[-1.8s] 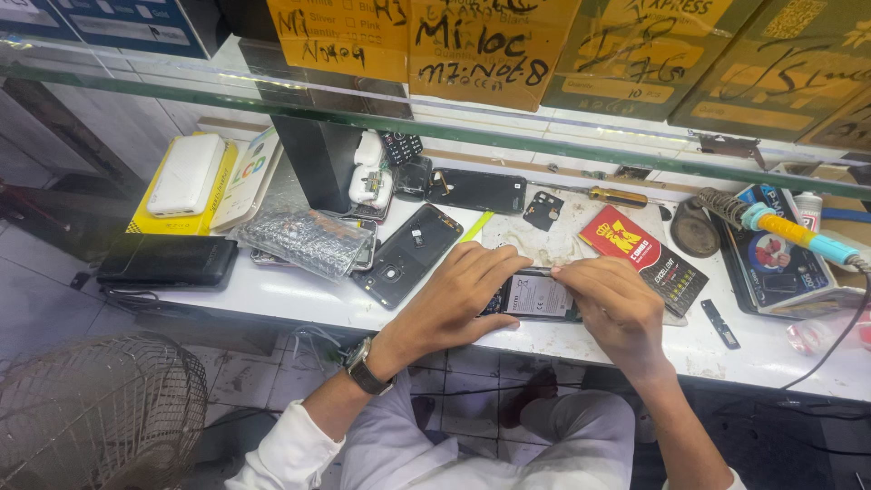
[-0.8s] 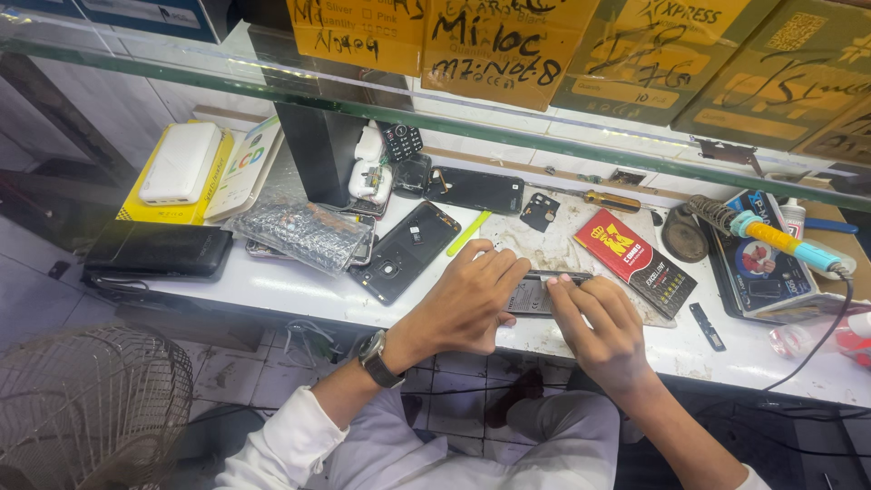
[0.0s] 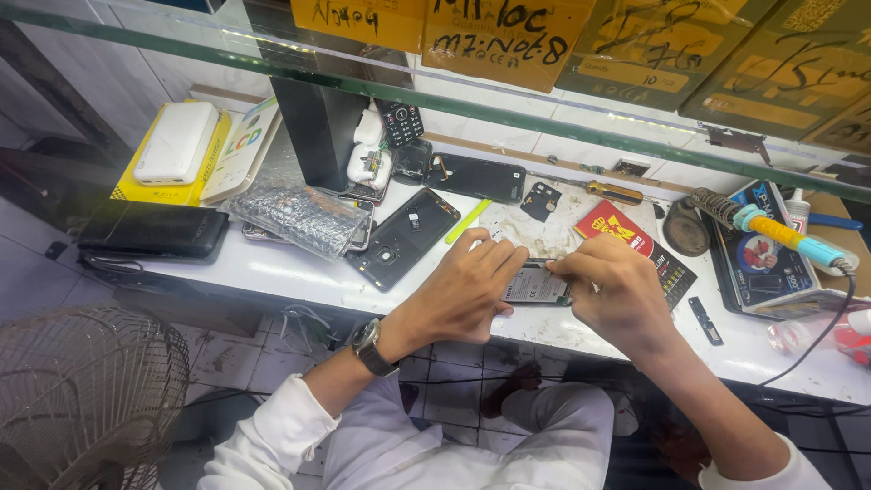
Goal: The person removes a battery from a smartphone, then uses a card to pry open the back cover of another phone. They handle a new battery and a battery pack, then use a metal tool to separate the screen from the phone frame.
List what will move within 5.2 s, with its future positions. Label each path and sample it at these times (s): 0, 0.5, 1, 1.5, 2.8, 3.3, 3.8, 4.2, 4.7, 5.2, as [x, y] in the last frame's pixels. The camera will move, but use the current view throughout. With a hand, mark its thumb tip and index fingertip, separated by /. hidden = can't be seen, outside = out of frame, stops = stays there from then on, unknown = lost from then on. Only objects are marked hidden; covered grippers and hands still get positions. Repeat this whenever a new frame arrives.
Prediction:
right hand: [576, 278]/[554, 269] [578, 276]/[558, 263] [565, 276]/[567, 262] [566, 291]/[550, 270] [561, 270]/[553, 274] [570, 307]/[549, 284] [554, 283]/[547, 279] [555, 273]/[548, 265] [552, 261]/[545, 259] [555, 264]/[548, 258]

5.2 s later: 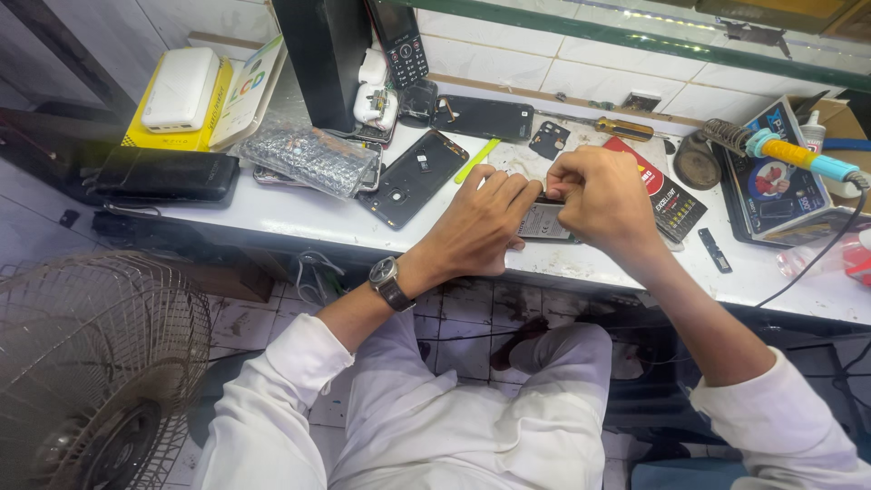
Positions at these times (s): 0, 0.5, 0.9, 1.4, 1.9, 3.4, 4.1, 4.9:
phone battery: [546, 222] [549, 223] [543, 226] [543, 225] [543, 227] hidden [554, 261] [589, 263]
left hand: [518, 251]/[537, 190] [519, 252]/[535, 197] [514, 249]/[539, 192] [515, 248]/[536, 194] [514, 249]/[539, 190] [524, 236]/[551, 221] [510, 266]/[524, 210] [560, 293]/[580, 260]
right hand: [565, 190]/[558, 184] [559, 190]/[559, 192] [559, 200]/[562, 196] [560, 200]/[556, 200] [556, 200]/[565, 203] [651, 212]/[648, 191] [592, 273]/[586, 262] [624, 288]/[621, 269]

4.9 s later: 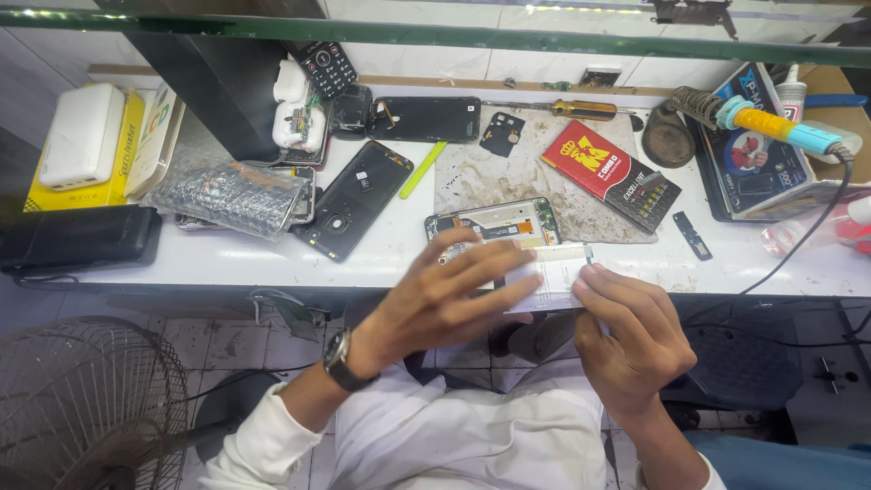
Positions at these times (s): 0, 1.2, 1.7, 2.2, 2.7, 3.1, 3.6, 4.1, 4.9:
opened smartphone frame: [493, 230] [493, 230] [493, 230] [493, 230] [514, 231] [513, 222] [494, 230] stops
phone battery: [547, 279] [587, 442] [581, 437] [587, 451] [673, 251] [673, 244] [673, 259] [667, 253] [667, 253]
red and black Combo pack: [611, 176] [611, 176] [611, 176] [611, 176] [611, 176] [611, 176] [611, 176] [622, 166] [666, 125]
left hand: [520, 314]/[534, 281] [580, 445]/[561, 430] [541, 401]/[535, 415] [559, 401]/[537, 434] [534, 261]/[510, 209] [517, 256]/[506, 201] [494, 263]/[477, 214] stops
right hand: [589, 300]/[581, 284] [589, 456]/[614, 426] [602, 443]/[568, 429] [604, 445]/[587, 438] [713, 263]/[716, 262] [710, 254]/[710, 243] [690, 271]/[697, 245] [617, 196]/[651, 120] [651, 161]/[674, 114]

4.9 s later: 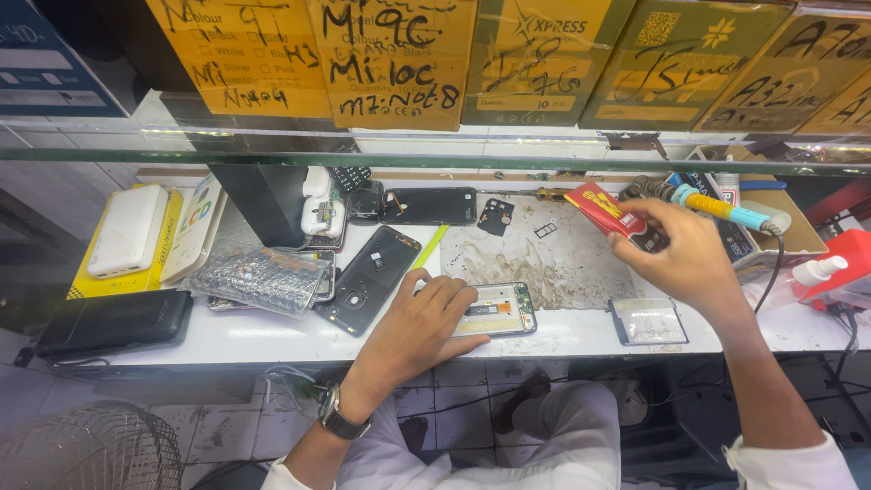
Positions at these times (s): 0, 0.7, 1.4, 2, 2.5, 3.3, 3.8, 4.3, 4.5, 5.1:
red and black Combo pack: [616, 218] [633, 308] [660, 288] [669, 286] stops
small black motherboard cover: [495, 216] [495, 216] [495, 216] [495, 216] [495, 216] [522, 190] [474, 203] [454, 208] stops
right hand: [611, 245]/[624, 207] [627, 333]/[647, 297] [619, 257]/[619, 246] [576, 229]/[580, 229] [561, 225]/[560, 216] [523, 203]/[535, 184] [480, 223]/[499, 212] [522, 211]/[519, 198] [561, 230]/[555, 222] [552, 222]/[536, 218]

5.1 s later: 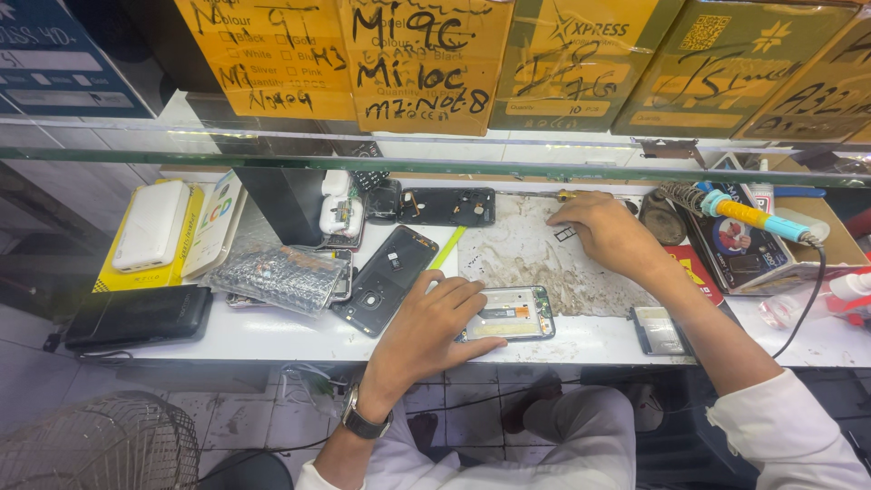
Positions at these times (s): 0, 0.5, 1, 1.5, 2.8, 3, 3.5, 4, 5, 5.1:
black phone screen panel: [448, 207] [448, 207] [448, 207] [435, 208] [451, 203] [467, 199] [486, 203] [497, 189] [508, 207] [508, 203]
small SIM tray: [565, 234] [560, 237] [509, 219] [450, 199] hidden hidden hidden hidden hidden hidden
left hand: [500, 345]/[480, 301] [501, 346]/[479, 304] [498, 346]/[477, 305] [495, 346]/[472, 303] [495, 348]/[469, 308] [495, 348]/[469, 309] [443, 192]/[474, 208] [456, 177]/[480, 189] [469, 189]/[484, 196] [463, 188]/[480, 192]
right hand: [572, 225]/[555, 220] [562, 230]/[550, 223] [472, 233]/[466, 199] [466, 208]/[459, 196] [504, 214]/[482, 192] [521, 218]/[503, 193] [555, 227]/[541, 191] [558, 241]/[559, 227] [511, 204]/[512, 192] [535, 185]/[538, 175]

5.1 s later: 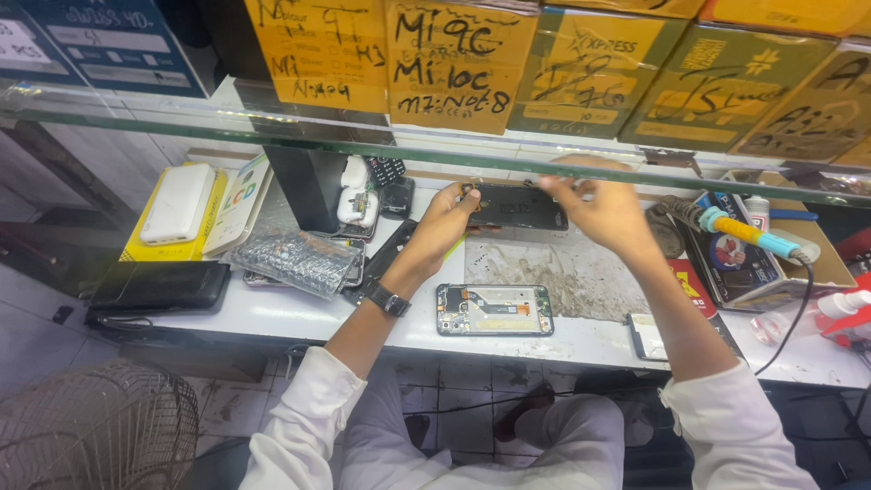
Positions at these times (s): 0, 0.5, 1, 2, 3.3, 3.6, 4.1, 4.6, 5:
right hand: [544, 188]/[547, 179] [560, 239]/[562, 229] [574, 236]/[568, 219] [555, 237]/[560, 222] [525, 207]/[531, 200] [571, 191]/[566, 186] [573, 255]/[579, 250] [552, 201]/[549, 193] [572, 256]/[558, 262]

